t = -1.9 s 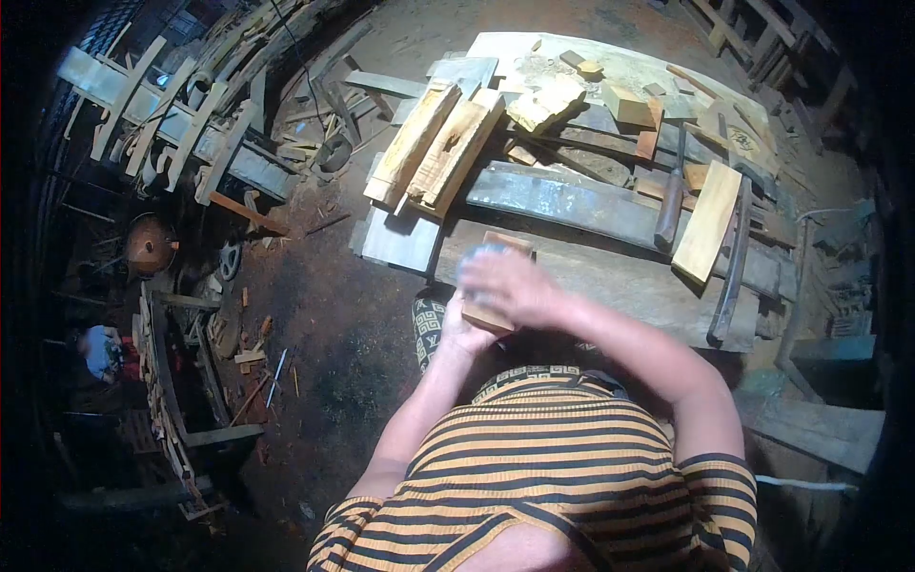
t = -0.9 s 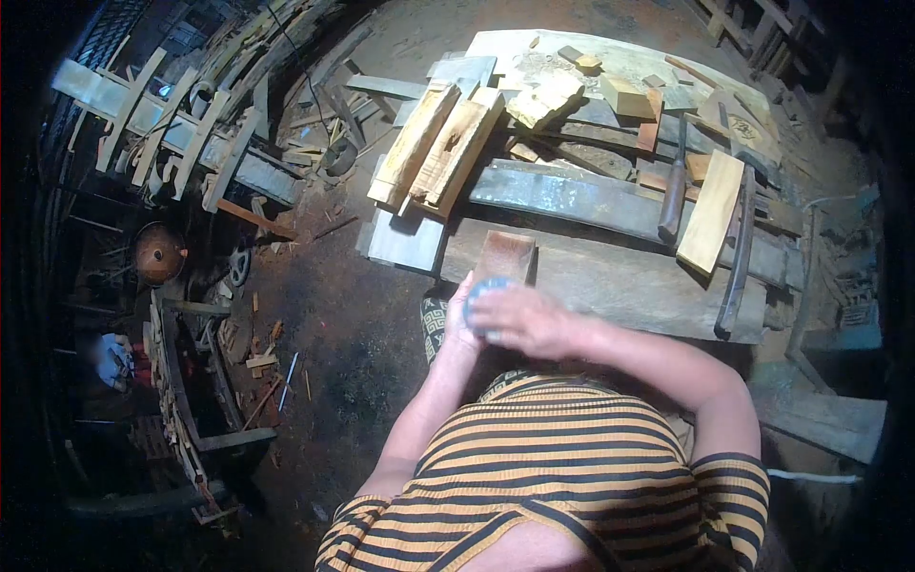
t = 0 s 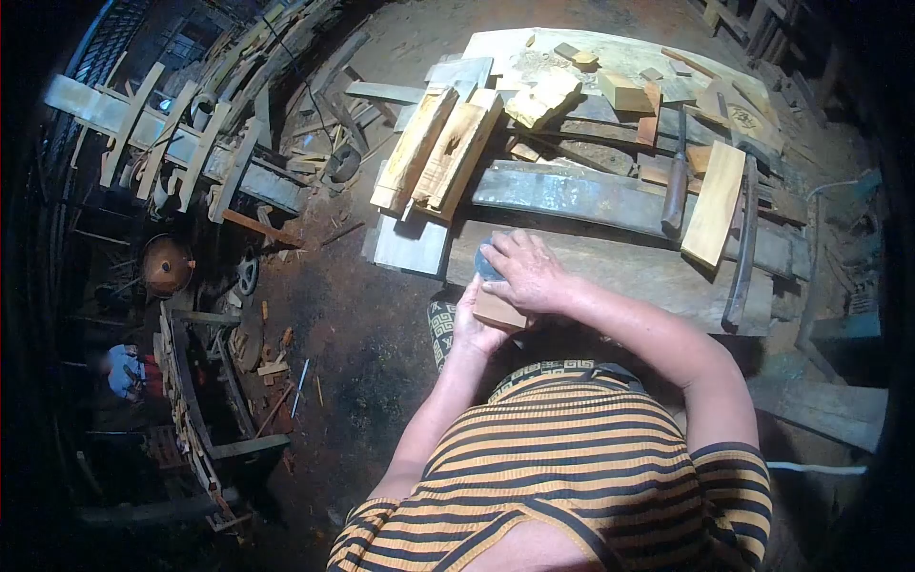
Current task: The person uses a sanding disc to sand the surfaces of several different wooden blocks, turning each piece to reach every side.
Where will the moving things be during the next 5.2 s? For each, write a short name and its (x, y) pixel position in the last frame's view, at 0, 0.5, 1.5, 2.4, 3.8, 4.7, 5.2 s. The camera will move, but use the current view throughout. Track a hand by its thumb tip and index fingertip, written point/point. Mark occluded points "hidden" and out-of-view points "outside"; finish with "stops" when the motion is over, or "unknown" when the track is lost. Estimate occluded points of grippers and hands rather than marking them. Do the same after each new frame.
round blue sanding disc: (500, 263) (495, 299) (511, 329) (487, 323) (515, 230) (585, 274) (577, 271)
short reddish-brown wooden block: (505, 287) (509, 272) (507, 277) (513, 272) (490, 276) (500, 256) (613, 174)
left hand: (475, 275)/(502, 262) (472, 273)/(502, 267) (472, 276)/(501, 268) (476, 285)/(496, 283) (470, 278)/(486, 274) (471, 266)/(490, 261) (596, 165)/(592, 160)
right hand: (488, 288)/(487, 250) (495, 318)/(475, 293) (519, 344)/(493, 323) (490, 353)/(465, 332) (511, 252)/(495, 227) (582, 301)/(569, 270) (588, 304)/(572, 276)

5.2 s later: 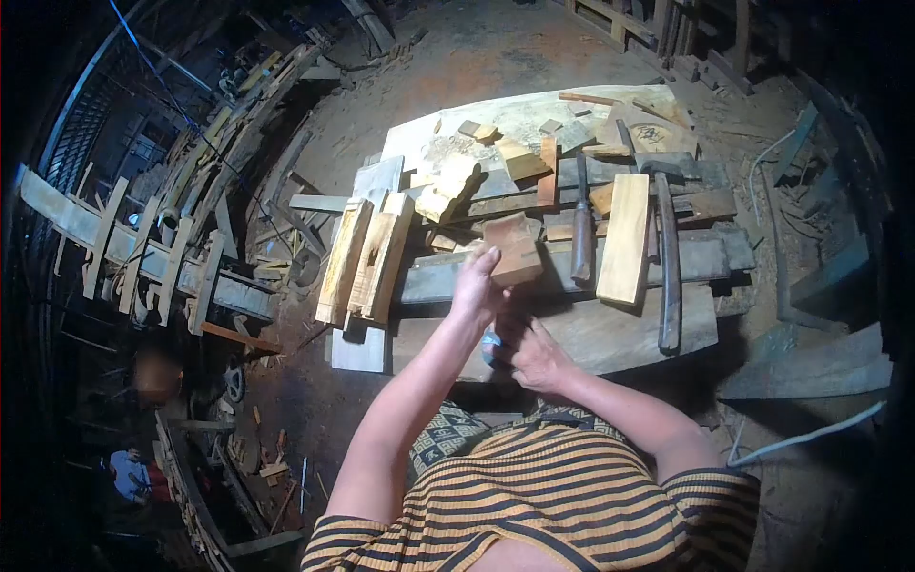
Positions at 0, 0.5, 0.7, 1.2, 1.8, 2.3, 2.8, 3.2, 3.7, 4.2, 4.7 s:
round blue sanding disc: (500, 345) (517, 355) (506, 350) (498, 348) (496, 350) (496, 342) (415, 406) (441, 338) (443, 309) (460, 284) (453, 296)
short reddish-brown wooden block: (512, 249) (528, 227) stops
long pale yellow wooden block: (343, 260) (343, 260) (343, 260) (343, 260) (337, 258) (373, 313) (448, 341) (447, 351) (446, 355) stops
left hand: (490, 248)/(490, 241) (513, 251)/(497, 227) (478, 237)/(451, 213) (386, 278)/(351, 250) (333, 300)/(316, 297) (337, 370)/(353, 370) (395, 391)/(413, 379) (404, 392)/(419, 382) stops
right hand: (517, 371)/(496, 350) (515, 375)/(502, 352) (510, 371)/(492, 347) (507, 370)/(487, 348) (507, 368)/(484, 348) (511, 359)/(482, 340) (438, 418)/(396, 419) (452, 360)/(429, 350) (448, 325)/(431, 312) (466, 298)/(446, 283) (463, 313)/(437, 298)

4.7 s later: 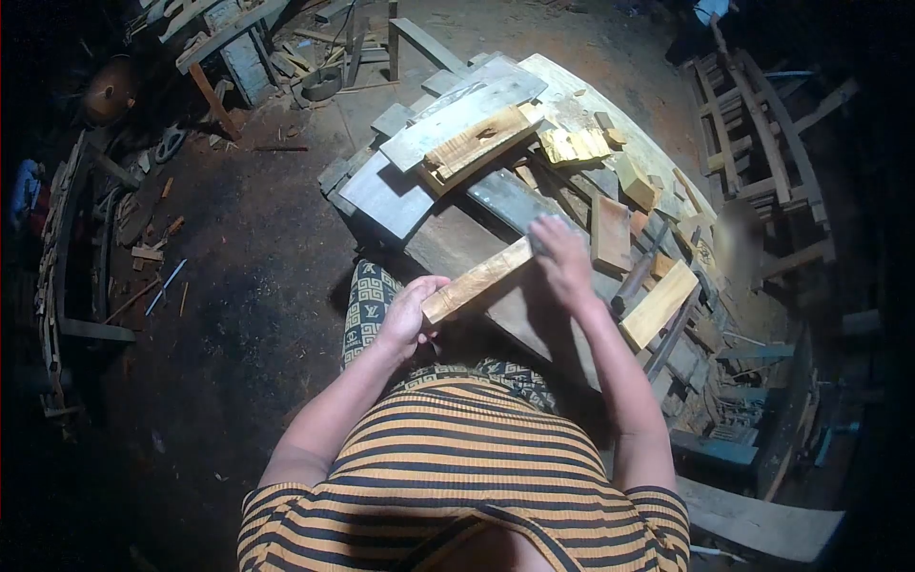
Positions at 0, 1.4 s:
round blue sanding disc: (548, 236) (521, 237)
left hand: (430, 282)/(448, 284) (428, 280)/(465, 294)
right hand: (541, 254)/(533, 225) (506, 246)/(505, 231)

